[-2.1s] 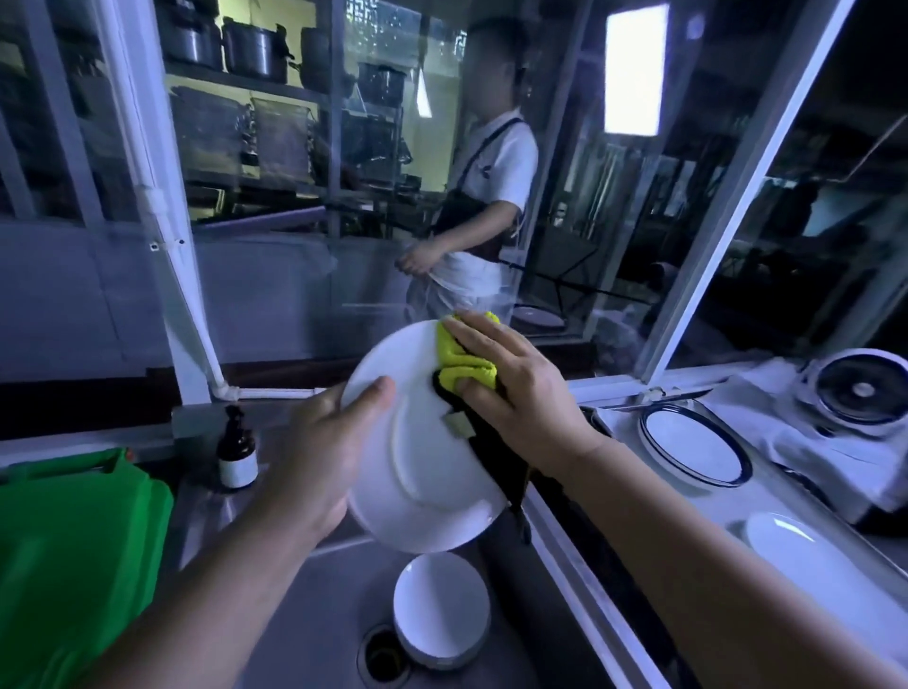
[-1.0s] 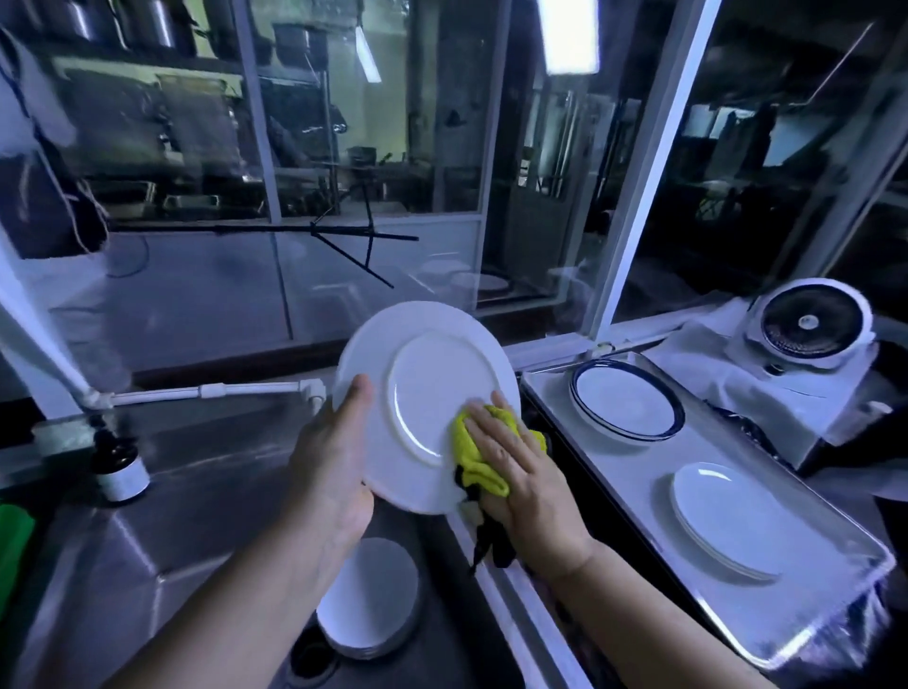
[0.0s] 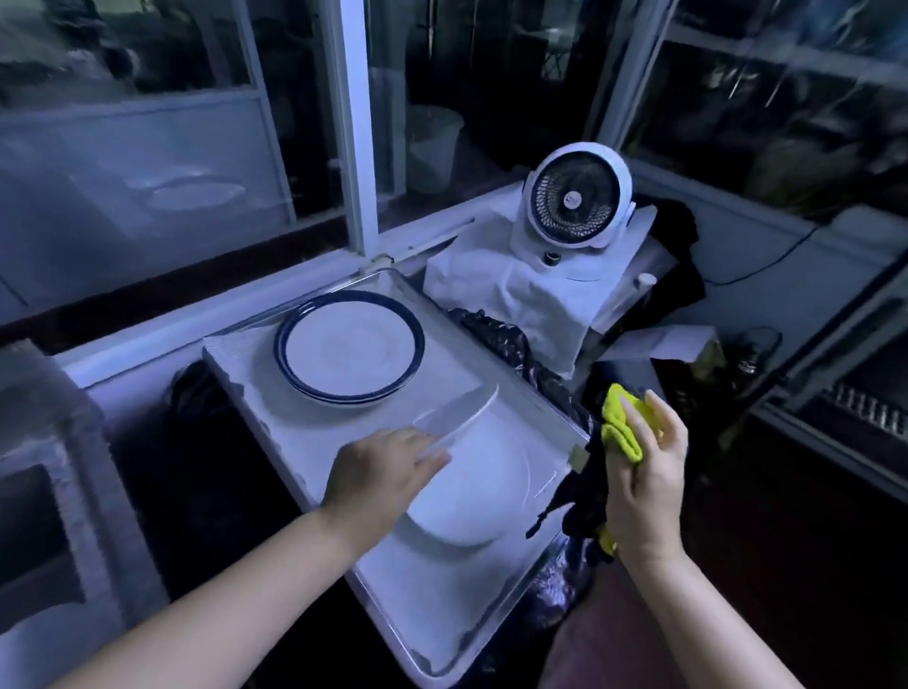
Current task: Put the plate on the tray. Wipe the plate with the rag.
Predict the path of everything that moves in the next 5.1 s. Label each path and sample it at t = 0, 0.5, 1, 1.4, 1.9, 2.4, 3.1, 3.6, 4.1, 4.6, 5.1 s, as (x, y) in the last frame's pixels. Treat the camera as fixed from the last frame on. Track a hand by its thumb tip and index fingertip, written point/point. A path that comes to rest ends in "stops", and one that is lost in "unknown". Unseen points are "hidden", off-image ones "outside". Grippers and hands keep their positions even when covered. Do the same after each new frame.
yellow and black rag: (607, 455) (647, 494) (607, 487) (489, 430) (475, 442) (470, 468) (509, 475) (428, 518) outside outside outside
white plate: (447, 426) (456, 459) (457, 466) (458, 466) (458, 466) (458, 466) (458, 466) (458, 466) (458, 466) hidden hidden
white plate: (50, 646) (50, 646) (50, 646) (50, 646) (50, 646) (50, 646) (50, 646) (50, 646) (50, 646) outside outside
left hand: (446, 448)/(434, 448) (448, 481)/(465, 478) (477, 565)/(460, 507) (459, 560)/(442, 503) (435, 561)/(378, 492) (430, 579)/(373, 489) (431, 559)/(385, 486) (292, 581)/(278, 510) outside outside outside
right hand: (613, 442)/(616, 396) (648, 479)/(655, 442) (606, 472)/(606, 436) (488, 435)/(482, 402) (411, 459)/(405, 421) (411, 510)/(391, 480) (460, 496)/(461, 452) (390, 565)/(363, 513) outside outside outside

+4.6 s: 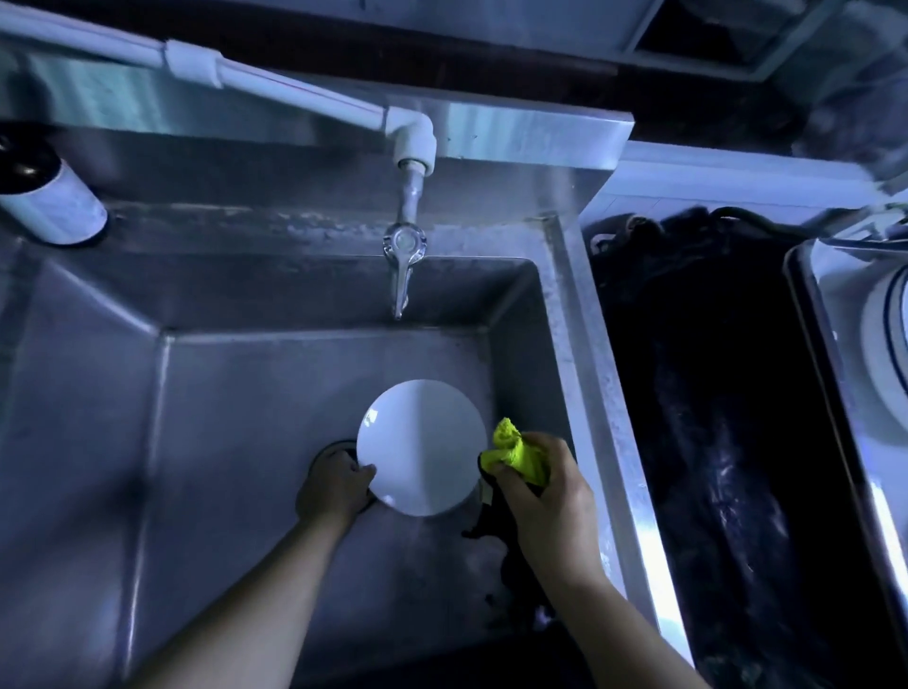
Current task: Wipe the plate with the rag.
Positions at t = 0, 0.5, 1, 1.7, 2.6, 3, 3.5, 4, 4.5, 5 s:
yellow and black rag: (511, 466) (509, 479) (536, 500) (781, 631) hidden hidden hidden hidden hidden hidden
white plate: (421, 446) (421, 447) (410, 449) (407, 688) hidden hidden hidden hidden hidden hidden
left hand: (372, 470)/(371, 476) (365, 474)/(363, 483) (349, 452)/(367, 453) unknown
right hand: (489, 464)/(513, 449) (491, 476)/(514, 462) (518, 494)/(537, 480) (751, 487)/(800, 527) unknown

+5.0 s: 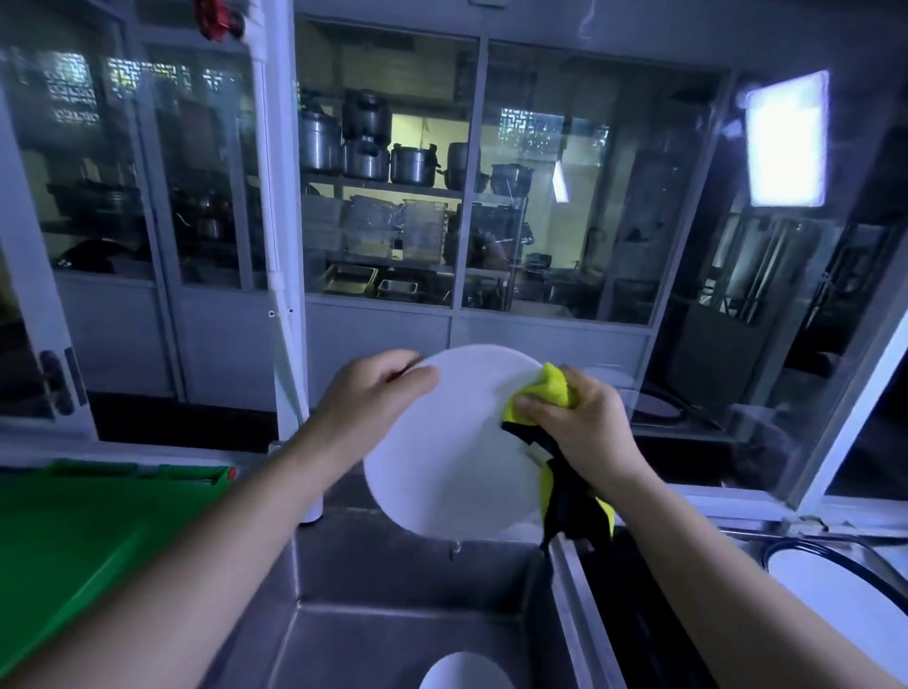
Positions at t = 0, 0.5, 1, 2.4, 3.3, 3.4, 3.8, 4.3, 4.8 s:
yellow and black rag: (556, 448) (561, 438) (561, 416) (509, 483) (516, 479) (515, 482) (535, 451) (565, 447) (560, 472)
white plate: (465, 442) (482, 414) (471, 427) (449, 396) (481, 372) (486, 375) (475, 427) (489, 419) (521, 434)
left hand: (435, 375)/(414, 397) (437, 341)/(402, 399) (407, 376)/(410, 423) (370, 367)/(400, 387) (407, 349)/(435, 375) (409, 366)/(435, 373) (439, 368)/(454, 394) (448, 383)/(456, 391) (483, 398)/(495, 398)
right hand: (516, 401)/(528, 399) (541, 377)/(550, 376) (520, 393)/(560, 349) (499, 421)/(503, 417) (519, 408)/(525, 406) (518, 415)/(526, 412) (526, 441)/(521, 428) (547, 440)/(561, 392) (528, 497)/(511, 455)

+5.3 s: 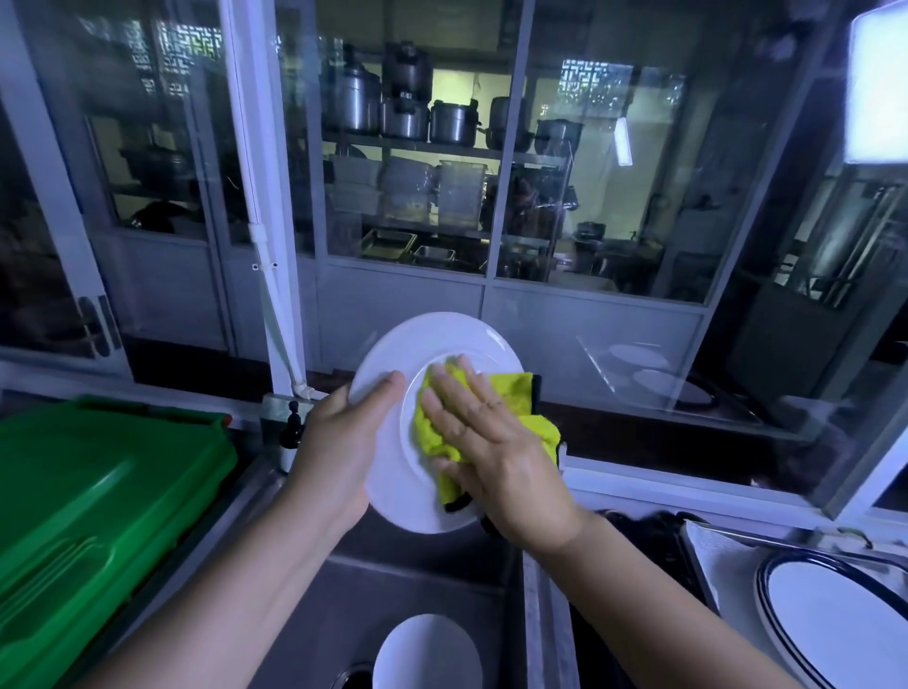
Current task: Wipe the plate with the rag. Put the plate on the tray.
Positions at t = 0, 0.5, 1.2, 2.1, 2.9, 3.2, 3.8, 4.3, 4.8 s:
yellow and black rag: (485, 426) (456, 395) (480, 449) (556, 536) outside outside outside outside outside
white plate: (440, 422) (419, 453) (440, 392) (530, 452) outside outside outside outside outside
left hand: (399, 373)/(407, 368) (411, 404)/(415, 418) (360, 401)/(386, 375) (454, 407)/(469, 409) outside outside outside outside outside
right hand: (430, 443)/(426, 388) (441, 365)/(436, 326) (507, 353)/(492, 372) (608, 455)/(584, 465) outside outside outside outside outside

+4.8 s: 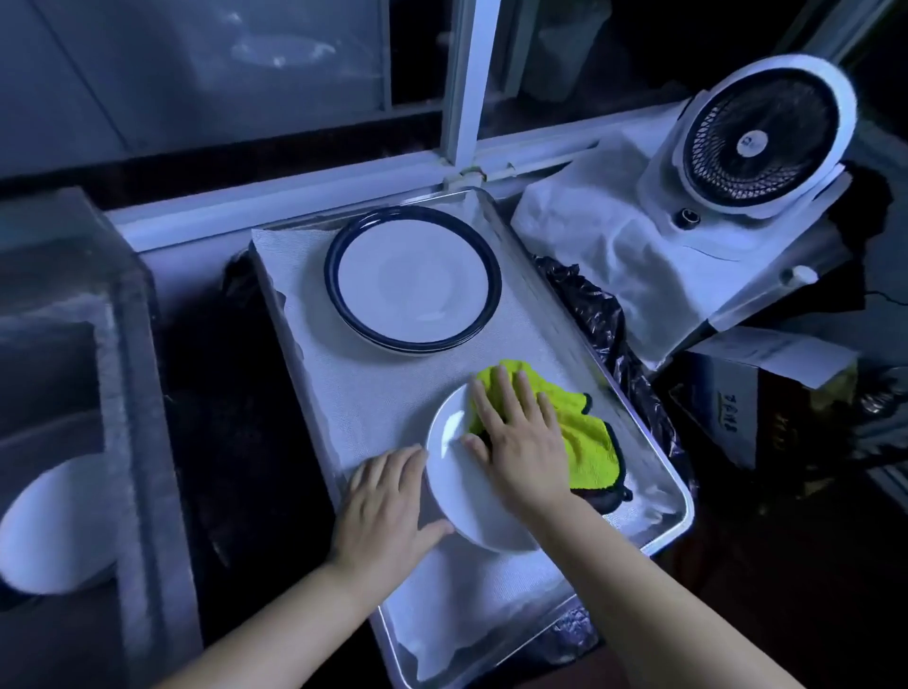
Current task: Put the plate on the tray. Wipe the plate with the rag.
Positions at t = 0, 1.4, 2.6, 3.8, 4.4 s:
yellow and black rag: (556, 433) outside (7, 496) outside hidden
left hand: (447, 557)/(415, 473) outside outside unknown
right hand: (464, 433)/(479, 386) outside outside/(12, 469) unknown

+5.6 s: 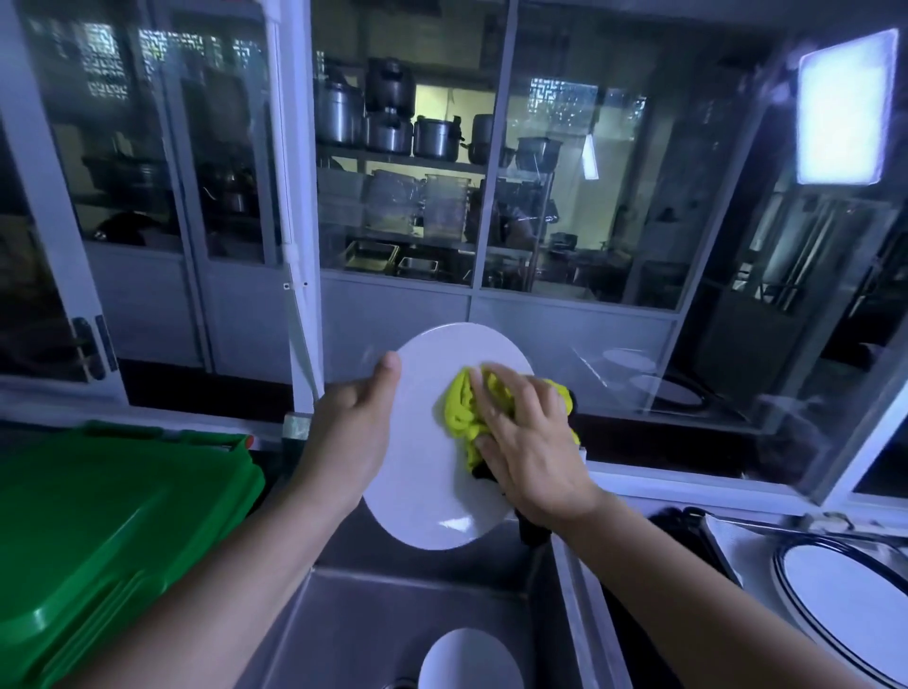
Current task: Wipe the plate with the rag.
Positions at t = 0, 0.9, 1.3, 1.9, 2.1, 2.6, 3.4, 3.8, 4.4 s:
yellow and black rag: (497, 419) (555, 423) (574, 411) (590, 428) (569, 407) (560, 442) (565, 440) (591, 451) (525, 490)
white plate: (450, 435) (467, 445) (485, 447) (500, 432) (489, 459) (488, 411) (486, 406) (520, 390) (470, 394)
left hand: (386, 348)/(367, 422) (427, 386)/(426, 402) (463, 350)/(410, 395) (443, 382)/(442, 407) (488, 354)/(426, 395) (418, 343)/(392, 417) (414, 343)/(413, 405) (435, 399)/(441, 409) (410, 366)/(432, 368)
right hand: (482, 428)/(476, 370) (528, 373)/(547, 374) (535, 362)/(572, 368) (569, 365)/(594, 383) (518, 368)/(541, 354) (556, 381)/(565, 399) (559, 380)/(573, 391) (593, 408)/(613, 404) (527, 499)/(516, 468)

